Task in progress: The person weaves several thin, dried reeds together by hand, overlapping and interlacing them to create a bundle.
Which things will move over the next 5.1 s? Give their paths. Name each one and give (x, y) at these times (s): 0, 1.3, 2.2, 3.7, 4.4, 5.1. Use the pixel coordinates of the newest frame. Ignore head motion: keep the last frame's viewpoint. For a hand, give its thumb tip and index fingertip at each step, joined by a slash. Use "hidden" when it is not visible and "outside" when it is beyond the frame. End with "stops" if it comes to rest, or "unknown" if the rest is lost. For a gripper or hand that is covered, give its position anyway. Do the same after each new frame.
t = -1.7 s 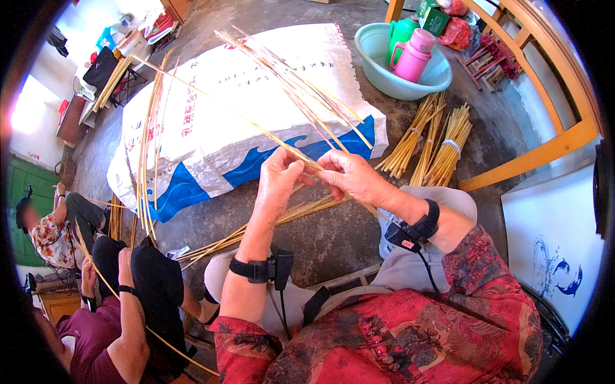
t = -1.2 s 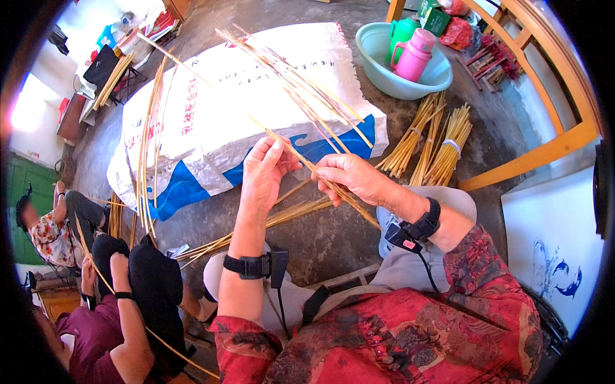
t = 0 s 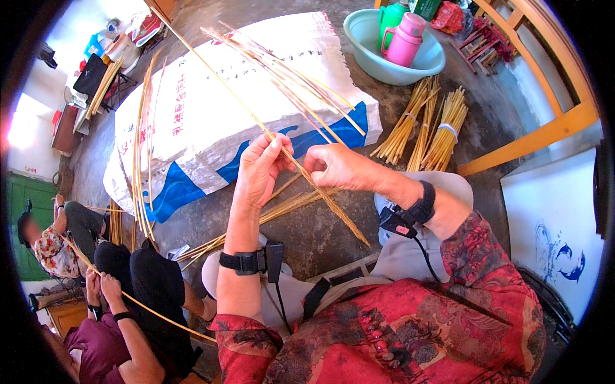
long dried reed stalk with frayed tip: (261, 126) (254, 130) (250, 132) (253, 136) (255, 135) (249, 138)
left hand: (276, 140)/(286, 141) (264, 134)/(269, 138) (263, 134)/(268, 140) (262, 132)/(269, 144) (260, 132)/(268, 140) (251, 133)/(262, 136)
right hand: (313, 181)/(309, 173) (301, 169)/(301, 170) (308, 171)/(301, 168) (308, 169)/(305, 170) (313, 178)/(309, 180) (317, 177)/(314, 176)

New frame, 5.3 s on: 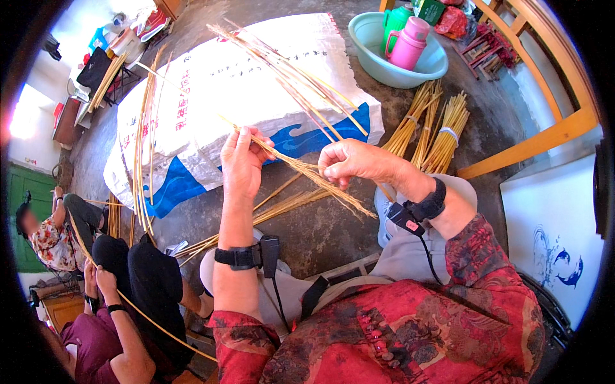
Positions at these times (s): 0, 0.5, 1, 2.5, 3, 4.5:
long dried reed stalk with frayed tip: (248, 134) (265, 118) (301, 109) stops
left hand: (245, 129)/(256, 130) (281, 131)/(285, 139) (308, 170)/(312, 169) (307, 170)/(310, 170) (314, 177)/(317, 178) (320, 185)/(320, 182)
right hand: (328, 174)/(324, 175) (295, 162)/(299, 162) (303, 127)/(307, 135) (297, 114)/(300, 127) (294, 122)/(299, 130) (300, 124)/(303, 131)

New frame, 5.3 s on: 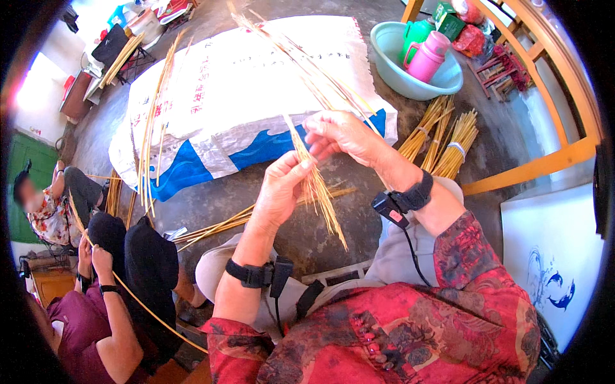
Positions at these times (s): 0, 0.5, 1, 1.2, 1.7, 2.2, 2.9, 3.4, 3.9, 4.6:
long dried reed stalk with frayed tip: (286, 116) (277, 114) (255, 115) (255, 118) (257, 117) (260, 113) (246, 112) (253, 120) (259, 115) (264, 118)
left hand: (310, 160)/(314, 159) (300, 151)/(303, 155) (292, 151)/(297, 153) (291, 151)/(295, 154) (289, 146)/(293, 147) (297, 146)/(295, 150) (300, 147)/(298, 148) (301, 150)/(298, 146) (302, 160)/(297, 144) (299, 164)/(299, 147)
right hand: (313, 124)/(305, 131) (315, 168)/(316, 176) (315, 163)/(314, 169) (315, 162)/(314, 168) (314, 164)/(308, 157) (314, 170)/(318, 167) (321, 164)/(324, 161) (321, 159)/(319, 160) (315, 164)/(312, 168) (316, 162)/(315, 167)

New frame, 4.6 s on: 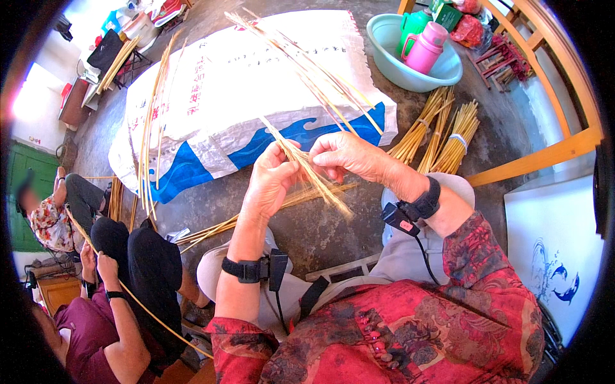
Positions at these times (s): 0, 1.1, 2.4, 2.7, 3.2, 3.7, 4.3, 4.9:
left hand: (297, 161)/(296, 144) (305, 167)/(303, 162) (305, 171)/(304, 163) stops
right hand: (315, 159)/(313, 164) (313, 172)/(315, 173) (314, 176)/(316, 177) (316, 169)/(319, 173) (311, 172)/(315, 175) (313, 168)/(316, 174) (314, 171)/(316, 177) (318, 167)/(317, 171)

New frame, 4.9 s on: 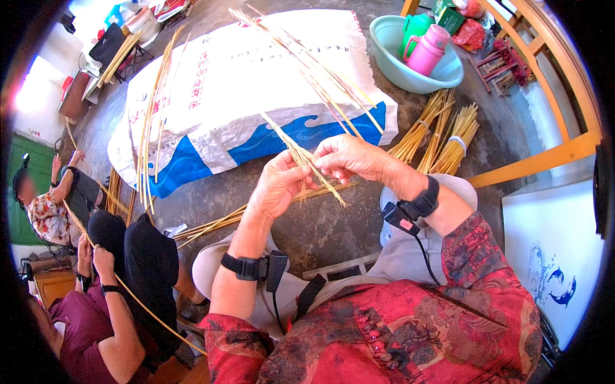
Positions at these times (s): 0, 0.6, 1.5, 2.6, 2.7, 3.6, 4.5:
left hand: (308, 166)/(309, 158) (311, 167)/(312, 158) (312, 168)/(312, 159) (318, 171)/(320, 161) (320, 170)/(321, 160) (294, 144)/(308, 149) (293, 134)/(296, 137)
right hand: (319, 163)/(318, 167) (315, 162)/(317, 166) (320, 170)/(320, 169) (320, 164)/(317, 162) (320, 164)/(318, 162) (329, 153)/(329, 162) (352, 161)/(353, 172)

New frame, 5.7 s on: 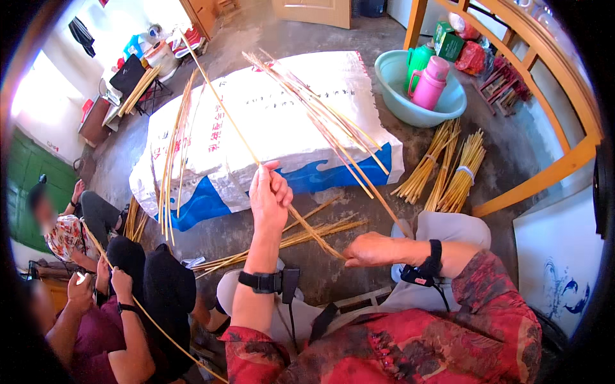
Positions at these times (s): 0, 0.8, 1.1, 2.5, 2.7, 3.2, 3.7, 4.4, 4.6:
long dried reed stalk with frayed tip: (250, 149) (334, 163) (288, 181) (315, 97) (316, 102) hidden hidden hidden hidden
left hand: (261, 168)/(275, 167) (287, 190)/(287, 185) (271, 185)/(275, 179) unknown
right hand: (347, 266)/(353, 261) (381, 163)/(380, 151) (407, 159)/(409, 145) (350, 115)/(348, 114) (351, 119)/(349, 119) (297, 163)/(298, 159) (325, 228)/(325, 226) (308, 223)/(307, 220) (306, 221)/(304, 219)

